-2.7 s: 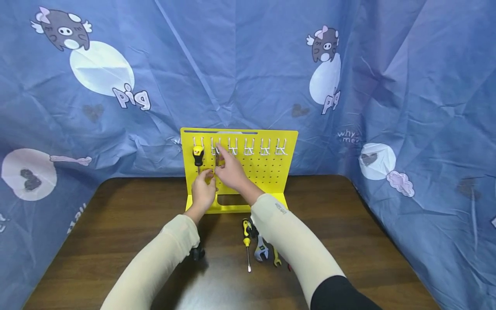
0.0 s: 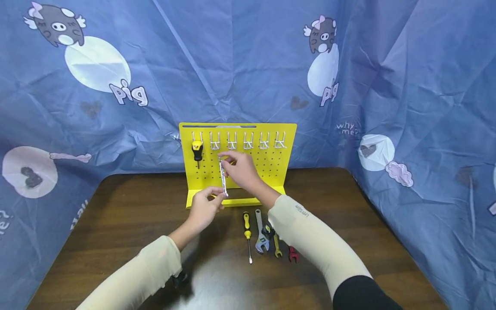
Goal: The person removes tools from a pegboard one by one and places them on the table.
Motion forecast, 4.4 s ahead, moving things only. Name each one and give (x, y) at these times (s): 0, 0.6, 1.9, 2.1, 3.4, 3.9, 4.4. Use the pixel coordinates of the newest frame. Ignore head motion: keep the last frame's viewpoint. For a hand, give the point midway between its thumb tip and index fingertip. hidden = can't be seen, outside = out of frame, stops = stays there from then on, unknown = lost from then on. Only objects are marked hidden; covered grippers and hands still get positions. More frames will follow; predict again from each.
small silver combination wrench: (223, 177) (232, 217) (235, 230) stops
left hand: (225, 192) (229, 227) (233, 239) (234, 240) (200, 178) (198, 163) (199, 163)
right hand: (219, 159) (229, 199) (233, 211) (236, 213) (210, 170) (200, 148) (196, 145)

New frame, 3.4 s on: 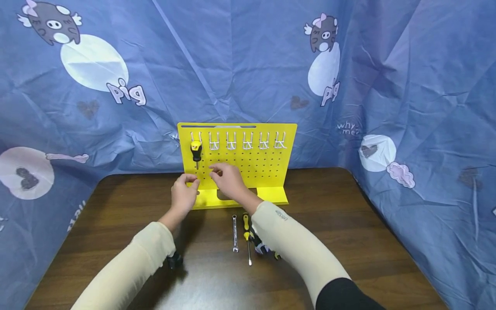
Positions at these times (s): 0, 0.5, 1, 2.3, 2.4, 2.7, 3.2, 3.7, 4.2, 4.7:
stubby yellow and black screwdriver: (196, 152) (196, 152) (195, 153) (195, 157) (196, 157) (196, 158) (198, 160) (200, 167) (212, 193) (219, 216)
left hand: (199, 179) (197, 164) (198, 163) (198, 169) (198, 170) (198, 171) (200, 172) (204, 180) (213, 204) (220, 225)
right hand: (209, 170) (199, 148) (195, 146) (196, 149) (196, 150) (196, 150) (198, 152) (200, 159) (210, 183) (217, 205)

